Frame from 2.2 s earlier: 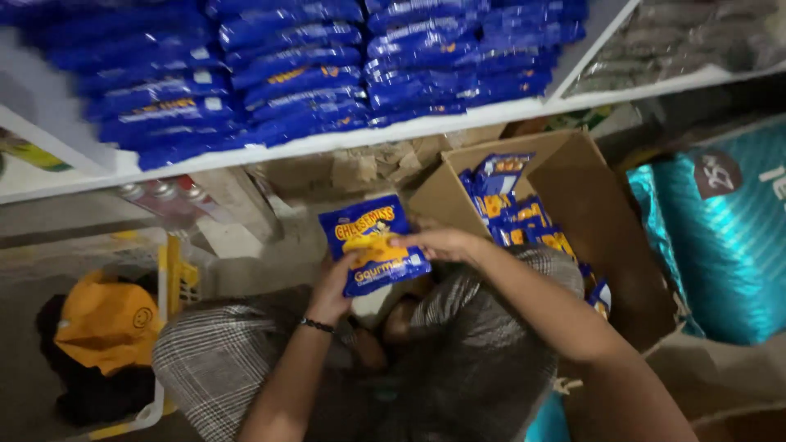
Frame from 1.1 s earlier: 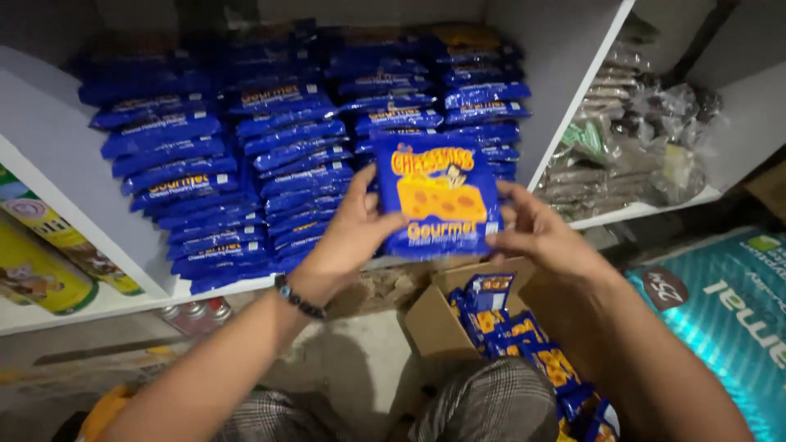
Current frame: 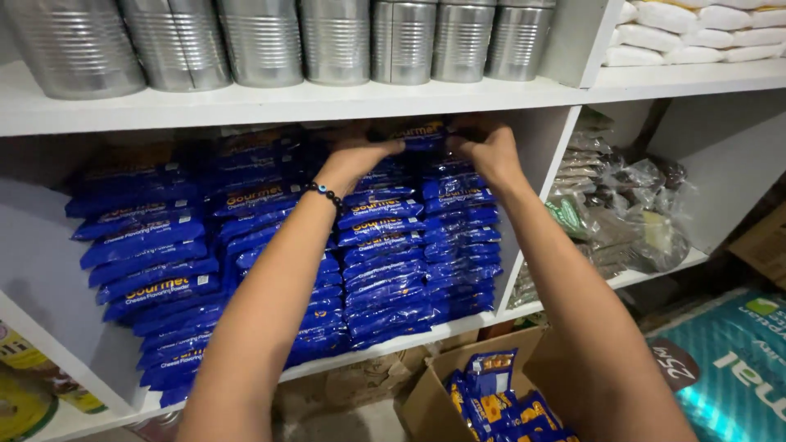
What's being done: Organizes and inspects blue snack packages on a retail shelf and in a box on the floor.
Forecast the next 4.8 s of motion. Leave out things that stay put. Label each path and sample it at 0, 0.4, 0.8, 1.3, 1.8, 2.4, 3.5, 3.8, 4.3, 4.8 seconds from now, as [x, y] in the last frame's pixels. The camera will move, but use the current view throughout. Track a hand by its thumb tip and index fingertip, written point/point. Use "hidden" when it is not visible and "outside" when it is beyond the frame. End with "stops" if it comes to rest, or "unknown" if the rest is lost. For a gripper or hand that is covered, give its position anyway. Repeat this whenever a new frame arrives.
blue Cheesemiss cheese powder packet: [415, 133] [422, 134] [428, 131] [438, 146] [460, 152] hidden hidden hidden hidden hidden
left hand: [403, 145]/[389, 117] [399, 148]/[393, 130] [391, 142]/[406, 120] [408, 131]/[411, 120] [432, 282]/[440, 252] outside/[342, 423] outside/[282, 432] [329, 420]/[331, 414] [405, 441]/[402, 427] [505, 403]/[504, 394]
right hand: [453, 143]/[452, 123] [457, 145]/[455, 125] [460, 139]/[458, 123] [473, 148]/[460, 129] [510, 245]/[503, 225] [548, 422]/[541, 404] outside outside outside outside

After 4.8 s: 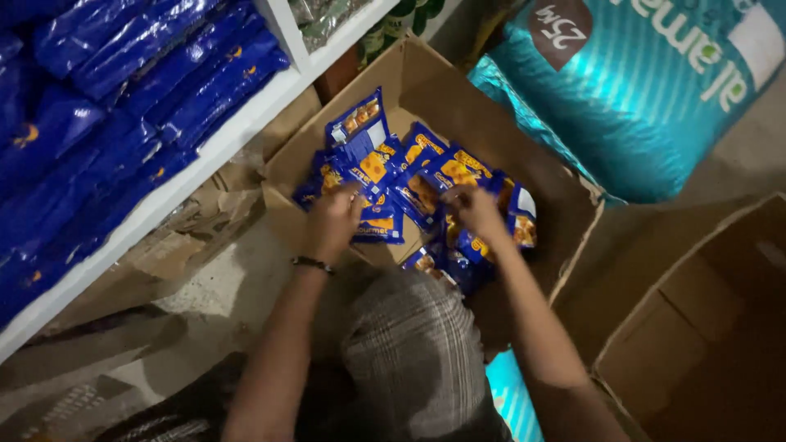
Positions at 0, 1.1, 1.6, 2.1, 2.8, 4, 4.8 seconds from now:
blue Cheesemiss cheese powder packet: [359, 128] [350, 121] [388, 141] [406, 168] [205, 219] [129, 257] [134, 264]
left hand: [359, 193]/[358, 183] [339, 145]/[334, 148] [384, 169]/[390, 164] [390, 190]/[383, 178] [198, 270]/[172, 223] [116, 276]/[86, 258] [10, 296]/[66, 252]
right hand: [451, 198]/[449, 198] [369, 140]/[371, 131] [421, 136]/[401, 142] [426, 179]/[427, 181] [263, 169]/[251, 146] [191, 222]/[183, 206] [192, 190]/[190, 176]

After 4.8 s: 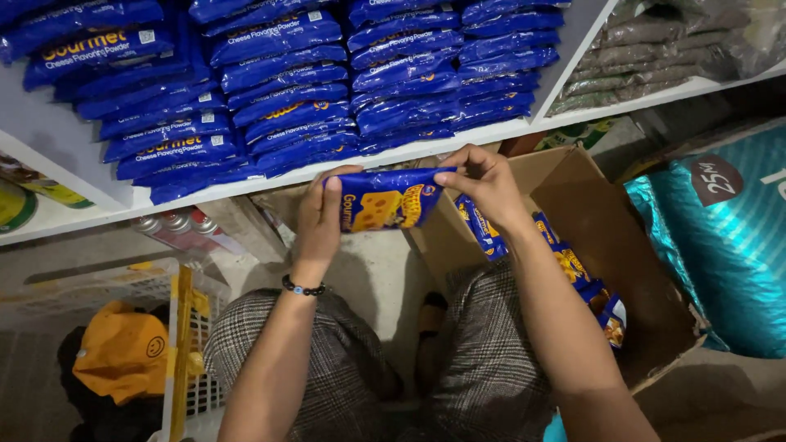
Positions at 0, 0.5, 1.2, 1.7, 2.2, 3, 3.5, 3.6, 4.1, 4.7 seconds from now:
blue Cheesemiss cheese powder packet: [387, 201] [380, 216] [390, 233] [391, 215] [376, 213] [411, 173] [421, 221] [421, 221] [395, 189] [418, 190]
left hand: [333, 178]/[358, 171] [354, 194]/[355, 193] [385, 204]/[387, 195] [352, 188]/[363, 181] [333, 182]/[342, 177] [321, 174]/[348, 173] [402, 229]/[404, 237] [398, 219]/[407, 226] [371, 196]/[377, 184] [358, 192]/[372, 178]
right hand: [441, 177]/[444, 168] [414, 222]/[407, 199] [401, 214]/[403, 202] [416, 207]/[416, 190] [426, 197]/[426, 188] [467, 160]/[469, 158] [455, 182]/[456, 178] [455, 178]/[456, 172] [430, 214]/[427, 179] [451, 192]/[455, 163]

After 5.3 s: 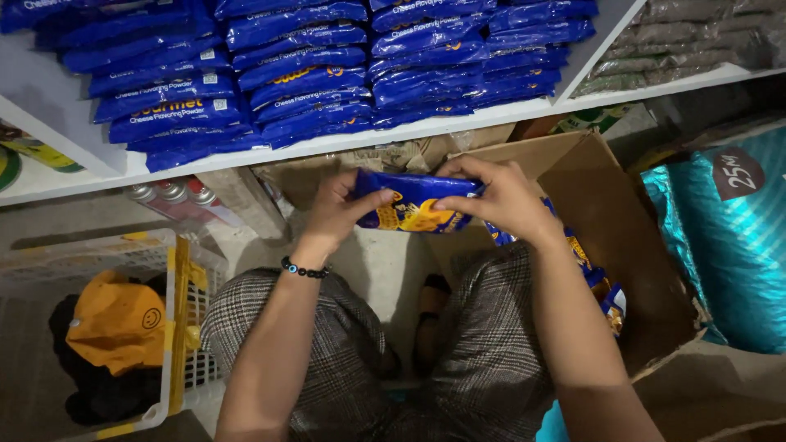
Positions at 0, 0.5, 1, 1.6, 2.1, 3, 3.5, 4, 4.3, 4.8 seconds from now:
blue Cheesemiss cheese powder packet: [415, 203] [407, 210] [402, 214] [380, 197] [426, 189] [410, 209] [405, 209] [402, 207] [404, 207] [400, 199]
left hand: [389, 198]/[388, 192] [390, 185]/[392, 180] [403, 197]/[404, 186] [353, 170]/[352, 167] [365, 179]/[363, 174] [403, 194]/[401, 183] [397, 189]/[392, 184] [390, 186]/[383, 181] [390, 188]/[382, 194] [360, 167]/[364, 180]
right hand: [440, 208]/[441, 176] [434, 204]/[435, 185] [423, 199]/[419, 187] [439, 186]/[440, 173] [468, 155]/[478, 155] [427, 191]/[432, 181] [425, 195]/[433, 183] [424, 205]/[438, 189] [430, 191]/[429, 180] [445, 177]/[447, 168]

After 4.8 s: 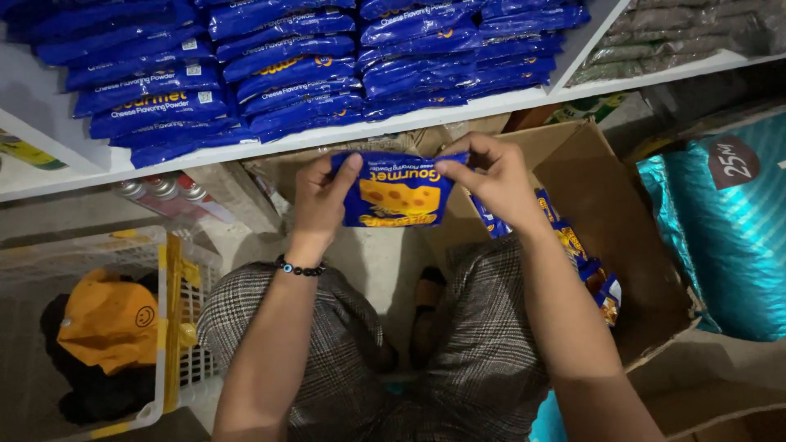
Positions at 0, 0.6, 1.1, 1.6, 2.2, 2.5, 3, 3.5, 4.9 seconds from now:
blue Cheesemiss cheese powder packet: [395, 190] [408, 218] [405, 212] [410, 194] [404, 207] [405, 217] [415, 218] [403, 207] [405, 189]
left hand: [353, 158]/[358, 171] [406, 220]/[387, 203] [395, 200]/[378, 217] [383, 193]/[381, 206] [388, 200]/[387, 185] [386, 211]/[382, 203] [390, 211]/[389, 207] [396, 206]/[392, 205] [369, 170]/[394, 168]
right hand: [441, 167]/[442, 158] [411, 192]/[411, 182] [424, 199]/[427, 180] [444, 188]/[447, 170] [428, 200]/[431, 183] [421, 214]/[423, 193] [430, 191]/[431, 186] [443, 195]/[438, 174] [429, 204]/[429, 154]

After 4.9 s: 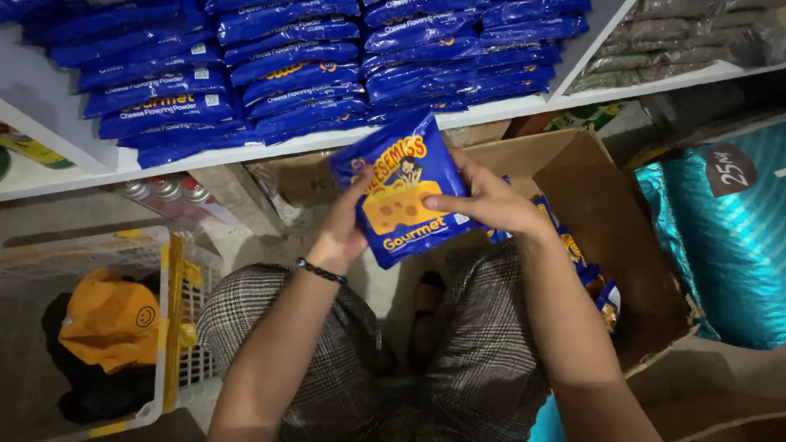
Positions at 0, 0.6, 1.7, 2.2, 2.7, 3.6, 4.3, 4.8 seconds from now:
blue Cheesemiss cheese powder packet: [405, 190] [416, 172] [402, 138] [407, 2] outside outside outside outside
left hand: [370, 171]/[394, 169] [419, 216]/[418, 188] [367, 174]/[345, 117] [369, 17]/outside outside outside outside outside
right hand: [429, 205]/[429, 156] [451, 182]/[451, 140] [446, 178]/[452, 109] [483, 60]/outside outside outside outside outside

